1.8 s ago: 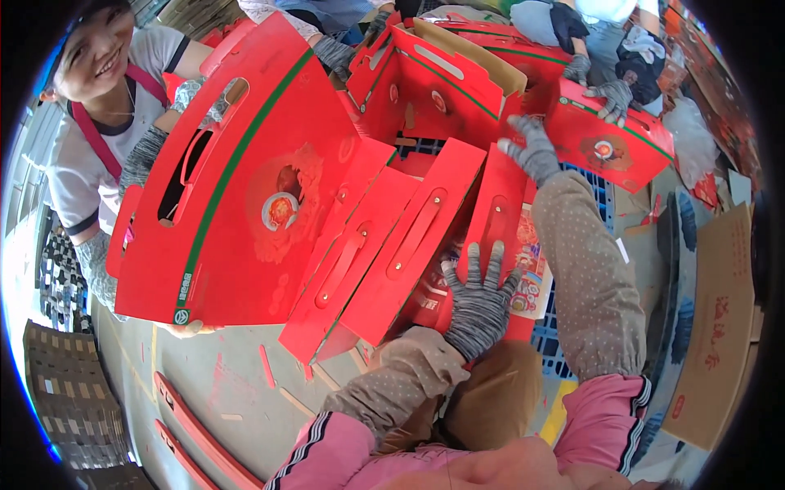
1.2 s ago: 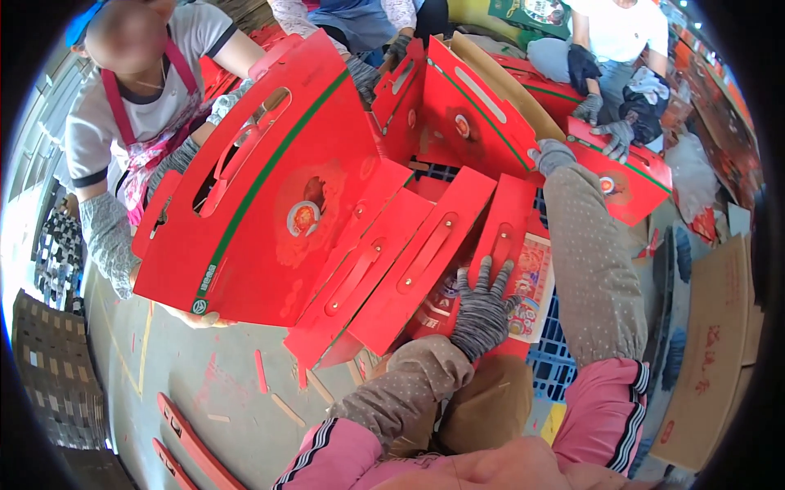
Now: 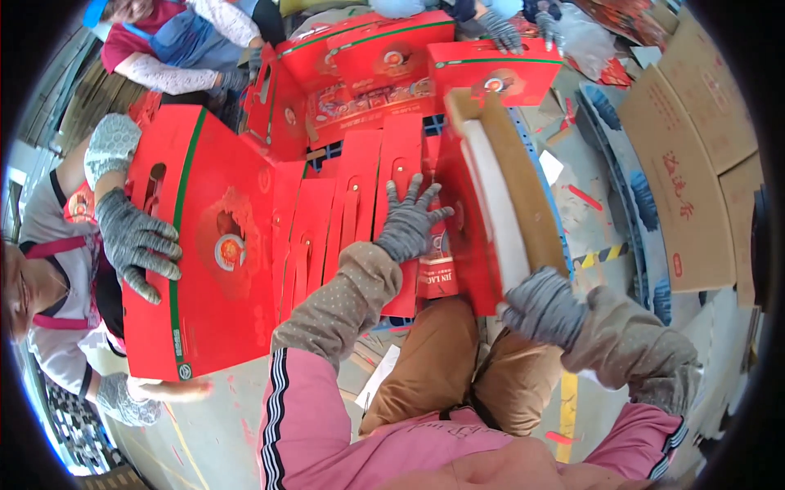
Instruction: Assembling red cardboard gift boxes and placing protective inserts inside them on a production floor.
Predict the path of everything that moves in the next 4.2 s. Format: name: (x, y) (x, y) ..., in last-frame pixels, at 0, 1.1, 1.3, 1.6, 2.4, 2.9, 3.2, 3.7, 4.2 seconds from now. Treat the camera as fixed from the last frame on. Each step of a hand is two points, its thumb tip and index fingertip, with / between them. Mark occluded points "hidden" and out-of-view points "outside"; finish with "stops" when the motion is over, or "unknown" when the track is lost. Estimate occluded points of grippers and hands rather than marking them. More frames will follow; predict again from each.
red cardboard gift box: (493, 202) (552, 208) (527, 233) (527, 246) (520, 252) (525, 239) (527, 243) (538, 253) (544, 250)
left hand: (427, 238)/(448, 211) (537, 183)/(546, 158) (502, 200)/(526, 183) (449, 187)/(455, 146) (452, 252)/(461, 243) (464, 214)/(457, 194) (445, 205)/(421, 173) (468, 208)/(472, 203) (489, 271)/(509, 216)
right hand: (501, 312)/(522, 309) (598, 226)/(596, 235) (560, 254)/(556, 265) (595, 308)/(584, 309) (587, 297)/(580, 282) (594, 262)/(593, 251) (596, 267)/(604, 252) (615, 269)/(610, 260) (589, 301)/(596, 268)

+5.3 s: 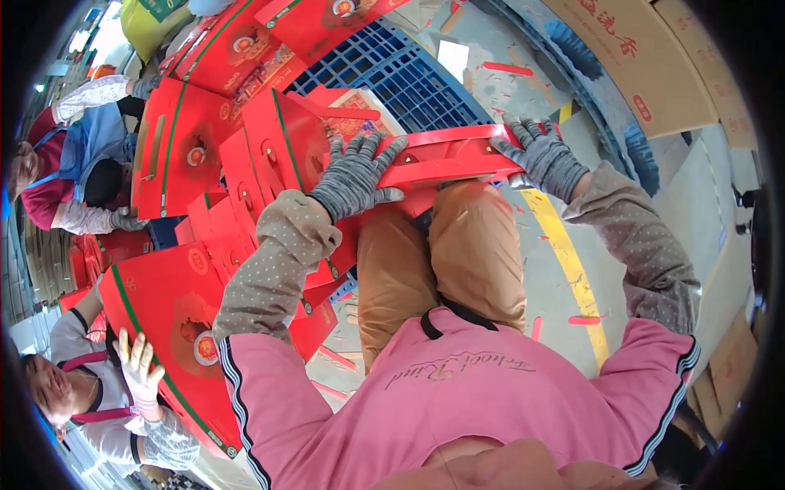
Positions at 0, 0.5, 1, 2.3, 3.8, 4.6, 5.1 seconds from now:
left hand: (398, 198)/(398, 139) (412, 197)/(412, 141) (433, 186)/(440, 151) (417, 144)/(420, 133) (506, 179)/(524, 153) stops
right hand: (514, 186)/(495, 141) (521, 184)/(504, 141) (520, 185)/(504, 145) (517, 191)/(502, 147) (557, 175)/(542, 150) (555, 176)/(542, 153) (550, 178)/(543, 153)

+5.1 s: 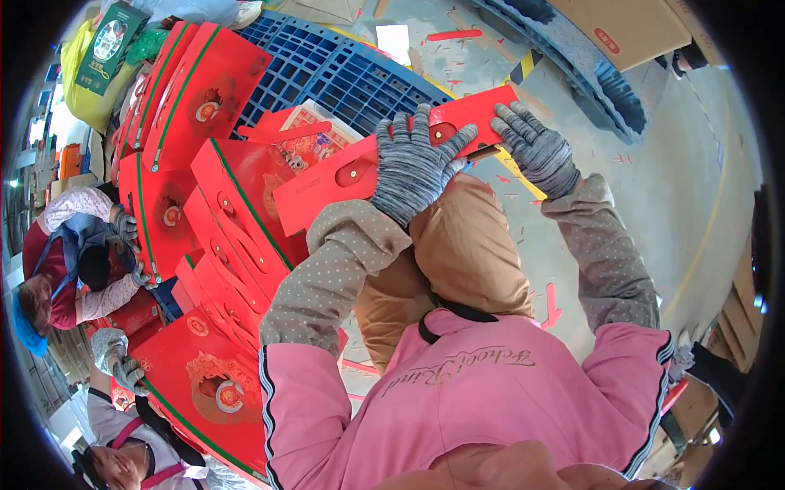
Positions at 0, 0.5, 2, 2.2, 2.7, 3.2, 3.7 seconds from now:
red cardboard gift box: (392, 159) (399, 161) (374, 148) (360, 151) (361, 160) (344, 173) (351, 166)
left hand: (463, 162)/(470, 127) (464, 161)/(472, 131) (453, 115)/(438, 87) (414, 105)/(401, 88) (353, 237)/(322, 184) (328, 234)/(311, 191) (346, 231)/(329, 188)
right hand: (512, 150)/(496, 125) (506, 168)/(506, 145) (465, 103)/(443, 80) (436, 98)/(414, 82) (383, 192)/(358, 170) (362, 188)/(335, 170) (372, 189)/(344, 175)

